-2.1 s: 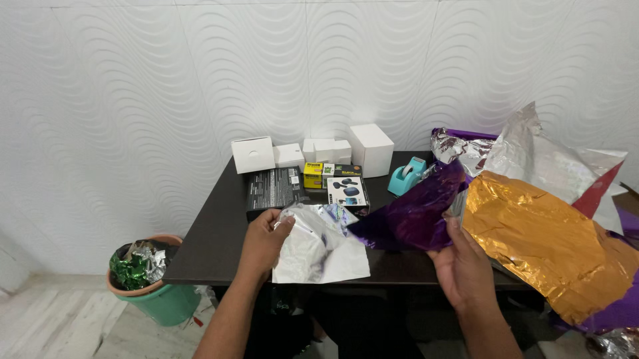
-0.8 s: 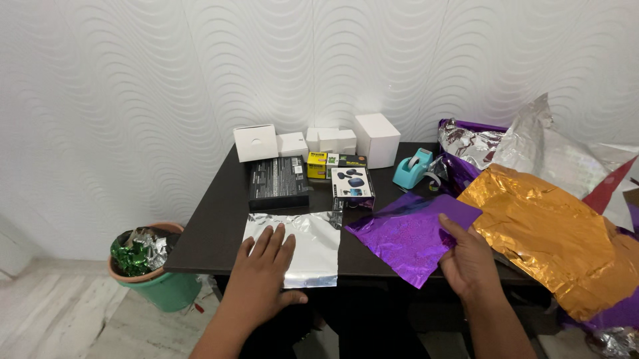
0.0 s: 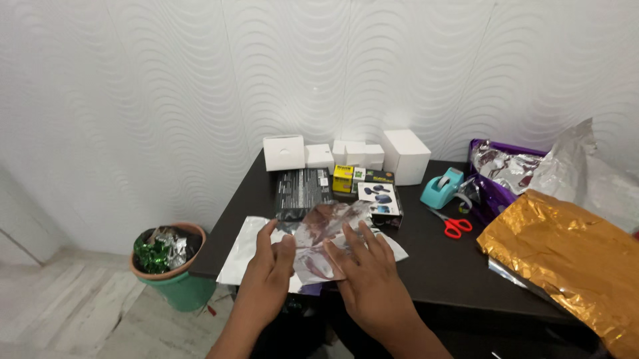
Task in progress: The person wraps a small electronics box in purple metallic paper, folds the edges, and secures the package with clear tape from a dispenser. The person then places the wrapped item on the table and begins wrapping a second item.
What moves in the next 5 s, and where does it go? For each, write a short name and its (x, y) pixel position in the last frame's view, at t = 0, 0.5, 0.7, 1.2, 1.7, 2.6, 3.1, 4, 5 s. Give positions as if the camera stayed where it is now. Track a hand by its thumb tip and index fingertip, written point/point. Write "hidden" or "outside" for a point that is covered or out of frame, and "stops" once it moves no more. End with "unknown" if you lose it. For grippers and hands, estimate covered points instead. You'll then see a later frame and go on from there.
purple metallic wrapping sheet: (327, 239) (346, 261) (349, 279) (358, 276) (353, 270) (338, 295) (346, 301) (371, 295) (387, 299)
earbuds box: (378, 200) (378, 200) (380, 202) (412, 197) (411, 252) (371, 255) (377, 266) (375, 267) (383, 269)
left hand: (288, 243)/(275, 231) (294, 249)/(280, 221) (304, 243)/(297, 218) (320, 242)/(316, 217) (336, 249)/(322, 220) (370, 330)/(376, 328) (349, 312)/(358, 322) (341, 313)/(358, 276) (370, 297)/(372, 286)
right hand: (338, 276)/(329, 239) (383, 208)/(381, 195) (368, 201)/(394, 184) (400, 215)/(428, 184) (407, 276)/(427, 241) (377, 291)/(380, 250) (382, 304)/(386, 259) (385, 307)/(382, 267) (414, 311)/(417, 315)

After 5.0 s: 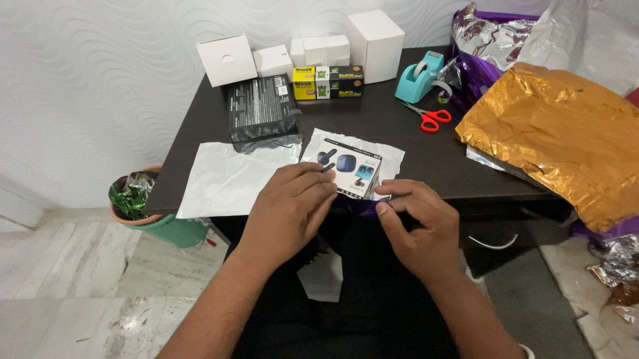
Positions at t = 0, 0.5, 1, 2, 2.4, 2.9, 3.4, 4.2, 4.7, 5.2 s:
purple metallic wrapping sheet: (354, 199) (354, 198) (342, 189) (344, 177) (343, 181) (346, 183) (340, 187) (338, 176) (320, 162) (327, 159)
earbuds box: (347, 170) (339, 166) (341, 161) (345, 154) (341, 159) (345, 162) (344, 162) (344, 155) (346, 165) (352, 159)
left hand: (333, 199)/(334, 187) (336, 199)/(335, 188) (315, 201)/(316, 189) (320, 179)/(314, 153) (316, 180)/(306, 143) (314, 178)/(309, 152) (297, 166)/(285, 145) (334, 185)/(315, 169) (333, 168)/(313, 148) (338, 171)/(323, 141)
right hand: (381, 206)/(385, 210) (357, 215)/(366, 187) (369, 193)/(373, 183) (376, 169)/(387, 177) (374, 174)/(388, 182) (375, 176)/(392, 180) (374, 175)/(387, 183) (367, 172)/(380, 149) (384, 181)/(384, 175) (389, 137)/(393, 130)

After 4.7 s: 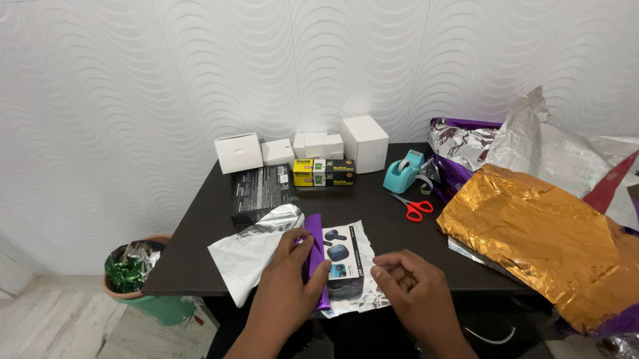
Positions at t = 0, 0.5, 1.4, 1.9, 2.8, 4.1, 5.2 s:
purple metallic wrapping sheet: (316, 254) (323, 250) (334, 241) (335, 226) (347, 222) (341, 242) (350, 240)
silver foil sheet with purple back: (252, 251) (252, 251) (252, 251) (252, 251) (252, 251) (267, 233) (277, 223)
earbuds box: (339, 257) (346, 251) (356, 249) (355, 237) (361, 236) (365, 253) (374, 237)
left hand: (327, 261)/(310, 240) (333, 262)/(320, 232) (340, 256)/(333, 229) (339, 248)/(333, 220) (351, 249)/(348, 220) (280, 260)/(284, 246) (339, 242)/(354, 228)
right hand: (375, 273)/(376, 266) (378, 233)/(382, 225) (392, 218)/(391, 215) (361, 248)/(372, 202) (360, 272)/(371, 206) (352, 274)/(362, 228) (357, 275)/(381, 193)

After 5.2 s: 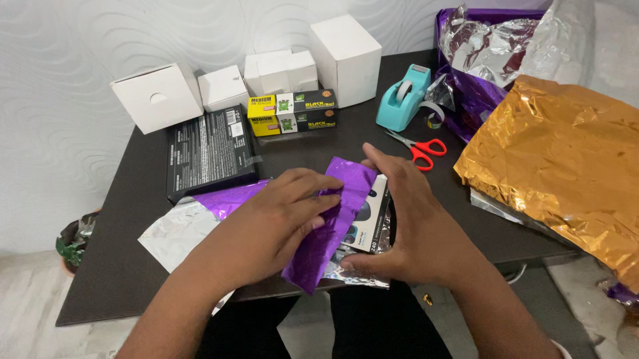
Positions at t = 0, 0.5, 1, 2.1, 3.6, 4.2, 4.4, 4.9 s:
purple metallic wrapping sheet: (332, 221) (344, 208) (346, 210) (338, 202) (350, 216) (347, 212) (353, 203) (365, 204)
earbuds box: (365, 214) (367, 208) (366, 208) (366, 215) (376, 211) (378, 213) (381, 210) (386, 211)
left hand: (317, 229)/(336, 203) (336, 222)/(342, 185) (342, 215)/(337, 180) (338, 207)/(312, 172) (358, 214)/(338, 165) (361, 214)/(347, 175) (362, 214)/(355, 182) (367, 211)/(372, 198)
right hand: (346, 267)/(371, 147) (355, 260)/(378, 145) (362, 259)/(366, 151) (353, 259)/(360, 159) (380, 215)/(390, 147) (376, 214)/(404, 140) (375, 211)/(405, 141) (437, 168)/(455, 145)

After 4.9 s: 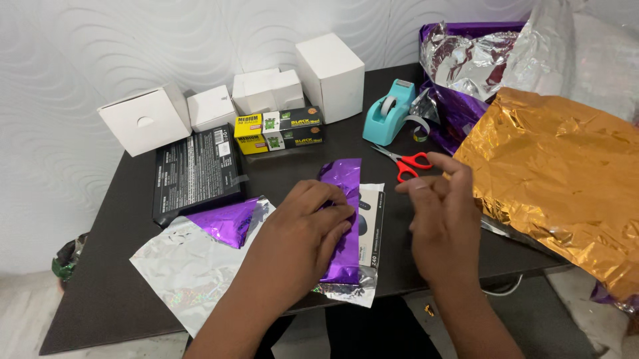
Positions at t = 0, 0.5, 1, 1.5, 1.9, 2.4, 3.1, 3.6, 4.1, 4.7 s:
purple metallic wrapping sheet: (344, 221) (342, 217) (347, 211) (342, 213) (339, 194) (329, 198) (335, 193) (334, 193) (330, 194) (332, 206)
earbuds box: (365, 227) (365, 225) (367, 234) (366, 233) (351, 226) (340, 231) (343, 227) (343, 227) (340, 227) (339, 237)
left hand: (347, 228)/(352, 215) (351, 236)/(350, 217) (332, 261)/(351, 234) (392, 279)/(348, 226) (339, 264)/(330, 226) (312, 252)/(319, 219) (315, 245)/(312, 217) (315, 246)/(309, 217) (316, 243)/(306, 211) (384, 131)/(368, 89)
right hand: (416, 183)/(433, 160) (386, 202)/(384, 178) (372, 215)/(361, 190) (389, 209)/(366, 200) (386, 217)/(367, 204) (357, 238)/(355, 195) (433, 97)/(433, 95) (408, 112)/(378, 89) (410, 104)/(398, 94) (412, 95)/(403, 90)

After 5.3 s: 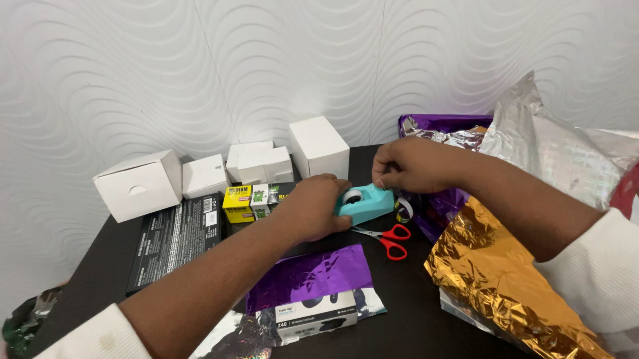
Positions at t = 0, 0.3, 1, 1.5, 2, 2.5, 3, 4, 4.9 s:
purple metallic wrapping sheet: (312, 279) (312, 279) (312, 279) (312, 279) (312, 279) (312, 277) (343, 286) stops
teal tape dispenser: (364, 203) (366, 205) (362, 211) (365, 212) (352, 218) (350, 211) stops
small roll of clear tape: (403, 209) (403, 209) (403, 209) (403, 209) (401, 169) (388, 205) (395, 203) (406, 194) (443, 185)
left hand: (345, 224)/(347, 189) (346, 223)/(350, 188) (344, 226)/(356, 163) (345, 226)/(366, 190) (344, 227)/(356, 162) (310, 352)/(315, 294) (354, 284)/(348, 254) (399, 192)/(403, 160) (390, 173)/(398, 174)
right hand: (380, 188)/(381, 184) (380, 188)/(383, 188) (386, 192)/(396, 189) (399, 183)/(408, 189) (426, 160)/(430, 158) (409, 205)/(398, 196) (415, 193)/(401, 193) (411, 189)/(414, 182) (458, 167)/(461, 170)

